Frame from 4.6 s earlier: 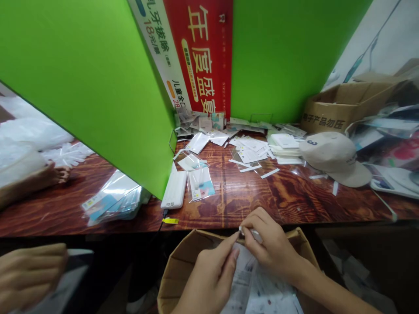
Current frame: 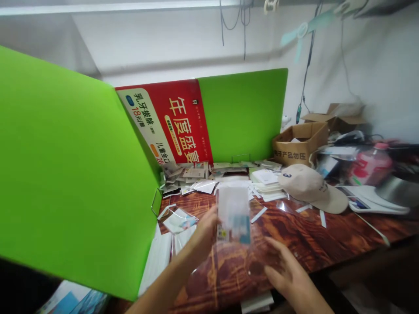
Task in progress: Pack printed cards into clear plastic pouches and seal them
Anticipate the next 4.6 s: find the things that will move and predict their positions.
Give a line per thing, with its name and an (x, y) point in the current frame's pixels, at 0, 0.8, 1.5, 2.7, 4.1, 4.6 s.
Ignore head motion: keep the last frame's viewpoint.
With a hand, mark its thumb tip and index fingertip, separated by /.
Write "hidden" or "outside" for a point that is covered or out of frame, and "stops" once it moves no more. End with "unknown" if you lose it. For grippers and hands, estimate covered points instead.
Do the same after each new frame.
clear pouch with printed card: (234, 214) outside outside outside outside outside
left hand: (226, 213)/(230, 208) outside/(220, 298) outside outside/(227, 306) outside outside
right hand: (262, 262)/(259, 238) outside outside (225, 313)/(218, 312) outside/(215, 299) outside

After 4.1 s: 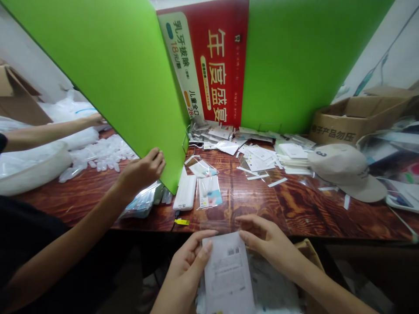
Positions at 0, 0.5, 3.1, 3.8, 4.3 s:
clear pouch with printed card: (228, 275) (236, 279) hidden hidden hidden
clear pouch with printed card: (228, 147) (228, 147) (222, 153) (230, 239) (230, 249)
left hand: (216, 241)/(216, 234) (214, 248)/(212, 249) (208, 228)/(205, 206) (215, 232)/(232, 214) (224, 243)/(236, 224)
right hand: (239, 233)/(235, 225) (255, 242)/(249, 241) (230, 151)/(230, 151) (261, 274)/(240, 259) (245, 276)/(220, 257)

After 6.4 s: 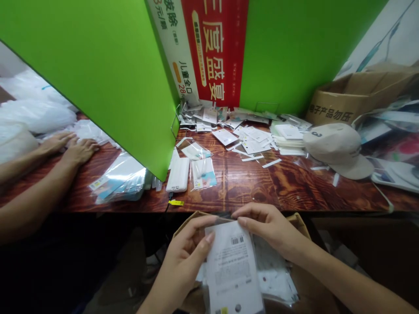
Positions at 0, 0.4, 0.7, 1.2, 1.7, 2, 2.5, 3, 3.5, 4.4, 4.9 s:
clear pouch with printed card: (232, 269) (232, 274) (235, 274) (239, 273) (258, 271) (330, 288) hidden hidden hidden hidden hidden
clear pouch with printed card: (225, 137) (225, 137) (225, 137) (225, 137) (225, 137) (225, 137) (225, 137) (225, 141) (230, 191) (231, 213) (244, 229)
left hand: (215, 233)/(215, 222) (205, 242)/(209, 243) (206, 242)/(209, 246) (209, 236)/(212, 229) (252, 276)/(227, 219) (236, 254)/(231, 213) (184, 207)/(206, 207) (206, 205)/(197, 180) (214, 193)/(224, 172) (231, 214)/(236, 195) (240, 234)/(246, 213)
right hand: (237, 222)/(232, 218) (257, 238)/(243, 234) (262, 239)/(247, 236) (266, 251)/(247, 234) (243, 239)/(229, 210) (312, 231)/(284, 213) (231, 171)/(230, 171) (225, 132)/(222, 136) (283, 212)/(271, 193) (254, 227)/(223, 214) (250, 224)/(237, 225)

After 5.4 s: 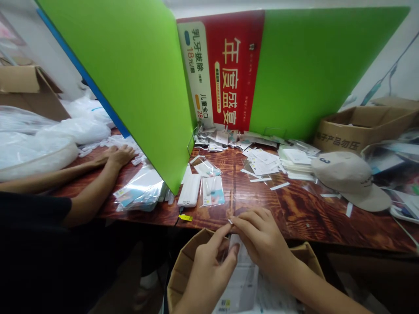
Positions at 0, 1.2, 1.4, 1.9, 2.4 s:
clear pouch with printed card: (240, 277) (224, 260) (231, 272) (246, 286) (256, 293)
left hand: (236, 245)/(237, 226) (212, 229)/(207, 227) (221, 235)/(217, 228) (225, 248)/(225, 248) (225, 260)/(227, 270)
right hand: (240, 225)/(230, 220) (258, 276)/(258, 290) (251, 244)/(250, 245) (258, 250)/(254, 245) (269, 259)/(260, 256)

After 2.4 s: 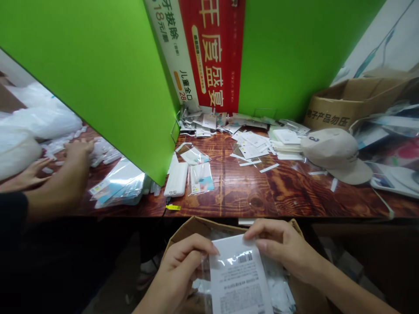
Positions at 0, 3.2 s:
right hand: (253, 244)/(245, 241) (222, 189)/(219, 176)

